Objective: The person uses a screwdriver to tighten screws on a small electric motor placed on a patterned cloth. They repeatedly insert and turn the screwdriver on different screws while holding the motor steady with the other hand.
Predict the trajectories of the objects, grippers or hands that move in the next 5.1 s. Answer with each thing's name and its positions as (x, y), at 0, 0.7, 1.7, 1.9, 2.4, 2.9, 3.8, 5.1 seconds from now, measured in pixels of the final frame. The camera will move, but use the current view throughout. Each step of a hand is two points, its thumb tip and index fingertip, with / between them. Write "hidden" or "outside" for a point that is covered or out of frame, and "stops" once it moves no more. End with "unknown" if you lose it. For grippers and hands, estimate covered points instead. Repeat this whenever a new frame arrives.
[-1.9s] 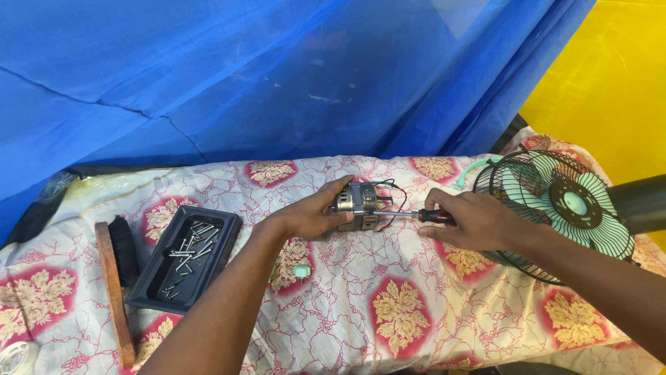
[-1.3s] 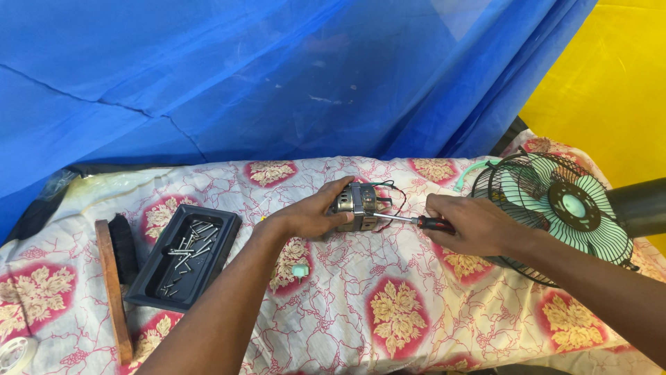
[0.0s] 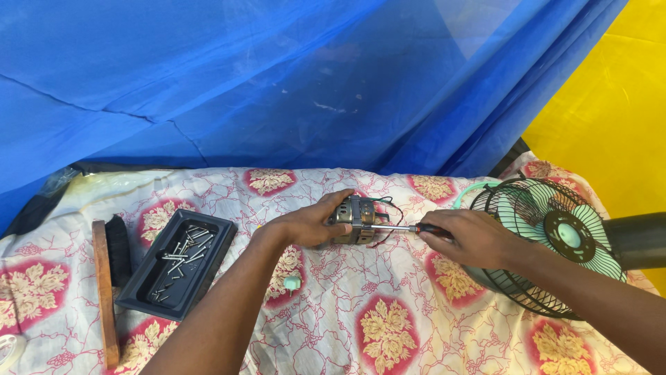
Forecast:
black-handled screwdriver: (413, 229) (414, 226) (412, 225) (413, 226) (414, 221) (411, 220) (405, 220) (403, 220)
right hand: (423, 239)/(425, 232) (424, 234)/(433, 234) (423, 233)/(422, 225) (425, 239)/(431, 222) (426, 230)/(427, 219) (425, 230)/(425, 223) (421, 229)/(423, 220) (415, 230)/(420, 216)

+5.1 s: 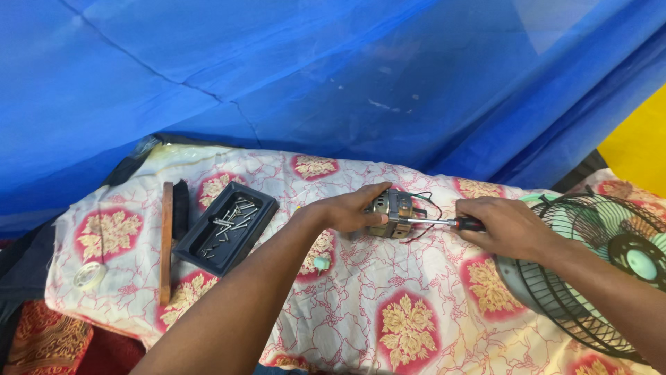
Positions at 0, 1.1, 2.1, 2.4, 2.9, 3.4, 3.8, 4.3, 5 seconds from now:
right hand: (456, 233)/(466, 221) (451, 238)/(455, 224) (453, 227)/(445, 207) (452, 232)/(449, 208) (454, 237)/(464, 223) (455, 244)/(459, 228) (445, 238)/(454, 225) (456, 240)/(463, 226) (457, 237)/(464, 221)

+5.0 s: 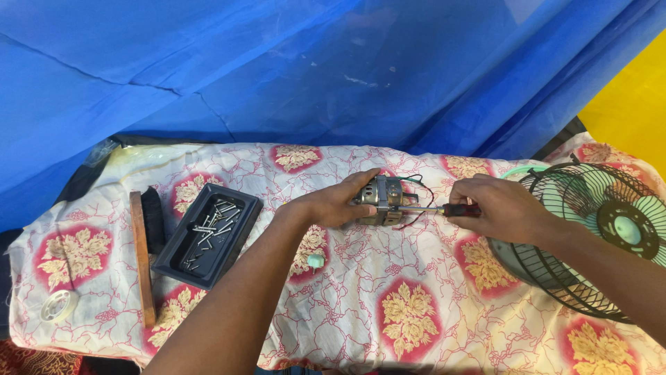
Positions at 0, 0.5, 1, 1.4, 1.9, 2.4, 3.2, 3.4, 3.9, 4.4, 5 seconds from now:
right hand: (451, 222)/(457, 205) (443, 227)/(449, 212) (450, 221)/(462, 203) (441, 220)/(458, 207) (440, 219)/(457, 216) (438, 218)/(453, 215) (449, 219)/(444, 206) (455, 218)/(446, 196) (447, 218)/(457, 201) (444, 220)/(451, 213) (450, 222)/(453, 208)

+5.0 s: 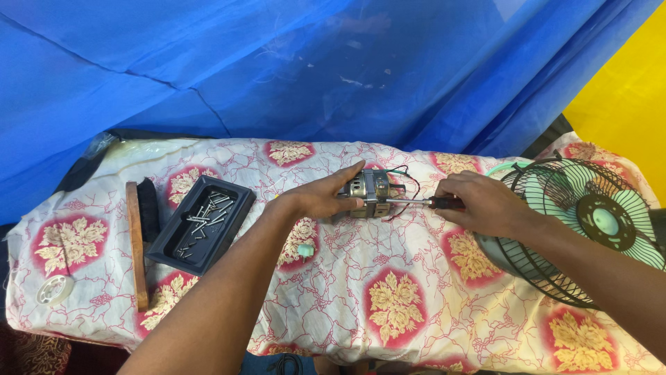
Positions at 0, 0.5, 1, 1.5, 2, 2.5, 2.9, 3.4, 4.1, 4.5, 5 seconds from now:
right hand: (438, 214)/(441, 201) (436, 211)/(433, 198) (430, 209)/(443, 196) (439, 214)/(438, 197) (432, 213)/(447, 196) (443, 216)/(449, 201) (433, 213)/(438, 200) (438, 197)/(449, 185) (443, 204)/(455, 185) (435, 206)/(434, 191) (441, 202)/(457, 186)

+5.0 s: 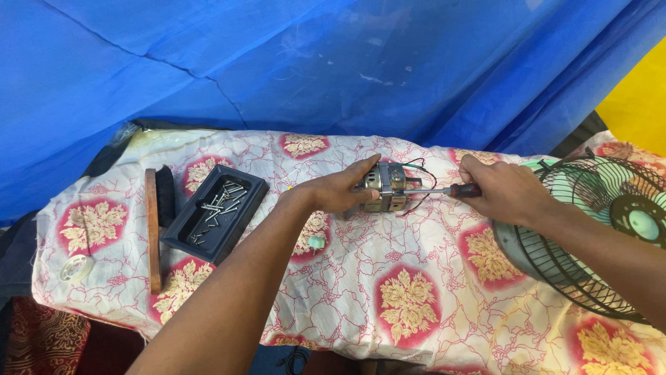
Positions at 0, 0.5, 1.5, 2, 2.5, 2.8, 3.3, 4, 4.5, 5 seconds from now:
black-handled screwdriver: (444, 191) (443, 195) (443, 197) (444, 197) (448, 187) (435, 189) (402, 186) (403, 189) (386, 171) (325, 160)
small metal electric motor with wires: (385, 187) (386, 187) (384, 185) (383, 186) (384, 185) (383, 186) (380, 182) (378, 166) stops
left hand: (377, 196)/(378, 155) (377, 195)/(379, 154) (376, 195)/(378, 154) (377, 194)/(378, 154) (378, 195)/(379, 154) (377, 195)/(378, 155) (377, 193)/(375, 150) (374, 192)/(369, 183) (366, 182)/(361, 177) (307, 167)/(311, 168)
right hand: (459, 199)/(476, 183) (458, 204)/(470, 188) (454, 212)/(467, 195) (457, 208)/(472, 191) (462, 195)/(463, 185) (435, 199)/(435, 185) (398, 197)/(398, 184) (402, 198)/(403, 187) (384, 178)/(388, 170) (325, 173)/(336, 173)

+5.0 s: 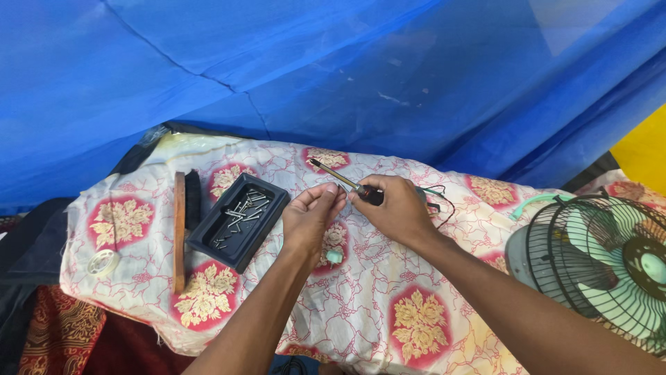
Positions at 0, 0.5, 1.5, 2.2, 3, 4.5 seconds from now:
black-handled screwdriver: (352, 184) (327, 184) (338, 181) (365, 164) stops
long silver screw: (342, 189) (319, 193) (331, 184) (344, 173) (349, 170) (349, 175)
left hand: (331, 188)/(334, 189) (307, 191)/(311, 191) (322, 178)/(326, 181) (336, 171)/(338, 161) (340, 166)/(345, 158) (338, 161)/(344, 154)
right hand: (351, 198)/(360, 198) (326, 199)/(334, 200) (335, 194)/(345, 196) (350, 183)/(354, 187) (354, 179)/(357, 186) (355, 181)/(354, 185)

